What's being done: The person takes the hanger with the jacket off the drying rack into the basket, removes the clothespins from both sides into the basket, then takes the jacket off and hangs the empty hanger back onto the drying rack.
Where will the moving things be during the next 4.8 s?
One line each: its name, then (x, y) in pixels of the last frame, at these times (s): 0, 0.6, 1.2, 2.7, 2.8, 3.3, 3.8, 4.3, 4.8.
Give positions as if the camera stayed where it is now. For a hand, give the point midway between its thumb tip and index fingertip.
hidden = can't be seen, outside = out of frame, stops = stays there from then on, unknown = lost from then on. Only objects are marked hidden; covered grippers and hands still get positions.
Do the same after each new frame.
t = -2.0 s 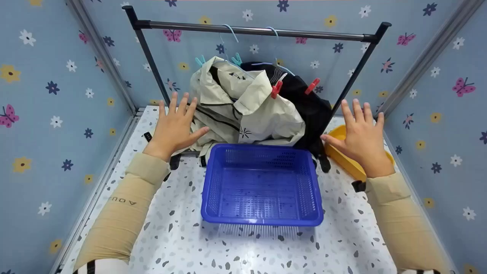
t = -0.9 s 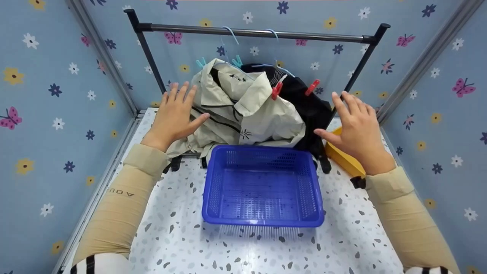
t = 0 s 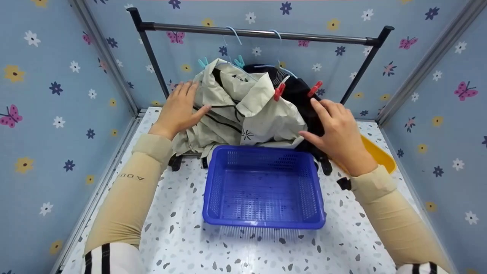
light blue wire hanger: (230, 56) (230, 56) (230, 56) (233, 65) (233, 64) (233, 64) (229, 52) (229, 59) (230, 70)
red clothespin: (279, 91) (279, 91) (279, 91) (287, 89) (287, 88) (288, 86) (287, 73) (282, 76) (284, 86)
turquoise clothespin: (203, 63) (203, 63) (203, 63) (201, 68) (200, 68) (199, 70) (196, 60) (196, 68) (196, 78)
left hand: (199, 91) (202, 82) (199, 74) (200, 76) (201, 78) (199, 79) (197, 67) (195, 75) (196, 87)
right hand: (299, 114) (287, 108) (282, 102) (285, 95) (285, 95) (286, 93) (284, 81) (280, 83) (282, 93)

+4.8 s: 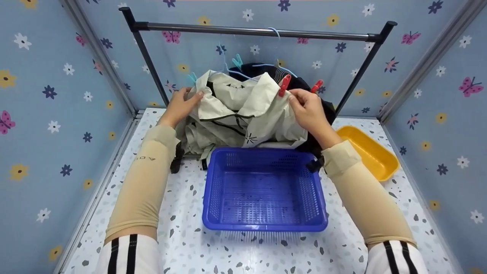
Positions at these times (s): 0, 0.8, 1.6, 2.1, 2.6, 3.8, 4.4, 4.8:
beige jacket: (241, 115) (244, 118) (247, 113) (247, 108) (246, 110) (248, 113) (250, 111) (252, 108)
light blue wire hanger: (228, 70) (232, 74) (239, 65) (240, 56) (245, 58) (252, 62) (259, 59) (264, 56)
red clothespin: (284, 85) (294, 92) (303, 86) (308, 78) (308, 87) (316, 92) (324, 89) (329, 87)
turquoise clothespin: (193, 78) (195, 82) (197, 73) (196, 63) (197, 61) (205, 65) (211, 61) (215, 58)
left hand: (193, 87) (193, 96) (191, 93) (188, 84) (185, 83) (179, 98) (205, 155) (208, 169)
right hand: (282, 93) (291, 98) (298, 92) (304, 86) (299, 91) (296, 92) (302, 88) (308, 86)

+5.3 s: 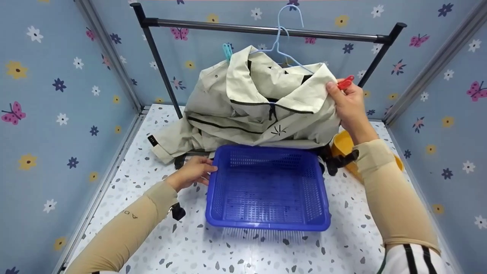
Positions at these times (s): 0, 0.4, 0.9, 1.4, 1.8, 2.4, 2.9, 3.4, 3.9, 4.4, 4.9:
beige jacket: (262, 104) (267, 101) (272, 115) (267, 134) (262, 142) (256, 151) (252, 155) stops
light blue wire hanger: (277, 50) (292, 37) (293, 59) (286, 89) (279, 108) (272, 129) (267, 140) (265, 143) stops
red clothespin: (345, 83) (368, 73) (373, 86) (361, 112) (350, 127) (336, 147) (331, 155) (329, 157) (328, 159) (325, 162) (324, 163)
turquoise clothespin: (228, 51) (237, 41) (238, 67) (236, 99) (232, 118) (228, 140) (226, 149) (224, 154) stops
blue plastic basket: (268, 188) (265, 187) (263, 186) (262, 186) (263, 185) (265, 198) stops
left hand: (212, 166) (209, 165) (207, 164) (207, 163) (205, 164) (197, 163) (206, 154) (215, 163) stops
right hand: (322, 81) (341, 71) (346, 85) (337, 112) (329, 128) (318, 149) (312, 157) (312, 160) (318, 154) (319, 155) (320, 158)

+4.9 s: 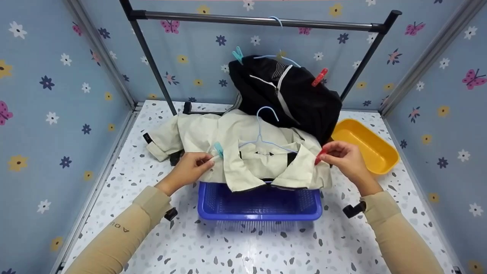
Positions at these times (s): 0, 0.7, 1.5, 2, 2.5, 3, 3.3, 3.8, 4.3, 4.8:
red clothespin: (320, 156) (320, 155) (331, 145) (344, 138) (356, 134) (368, 133) (373, 134) (370, 141) (361, 153) (356, 156)
right hand: (315, 151) (319, 147) (332, 136) (342, 130) (353, 126) (362, 126) (365, 127) (360, 137) (352, 149) (348, 153)

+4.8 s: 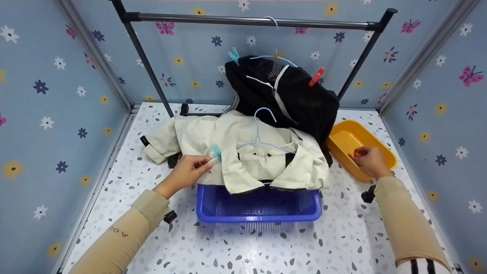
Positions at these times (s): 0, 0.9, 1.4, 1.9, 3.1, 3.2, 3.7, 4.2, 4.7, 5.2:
right hand: (346, 152) (351, 145) (348, 131) (344, 123) (315, 126) (313, 126) (286, 129) (264, 132) (244, 136) (228, 141)

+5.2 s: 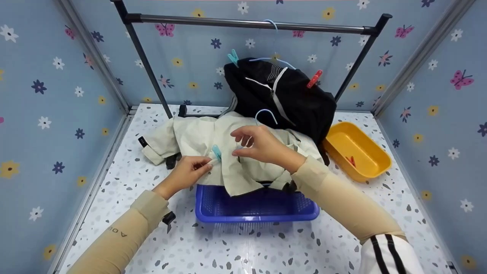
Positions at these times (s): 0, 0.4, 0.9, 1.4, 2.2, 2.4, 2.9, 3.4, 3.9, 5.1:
turquoise clothespin: (217, 152) (217, 152) (216, 154) (216, 155) (216, 149) (216, 146) (226, 141) (238, 138) (254, 138) (284, 137)
right hand: (227, 142) (216, 144) (211, 151) (211, 153) (209, 146) (211, 145) (220, 141) (232, 139) (246, 137) (278, 135)

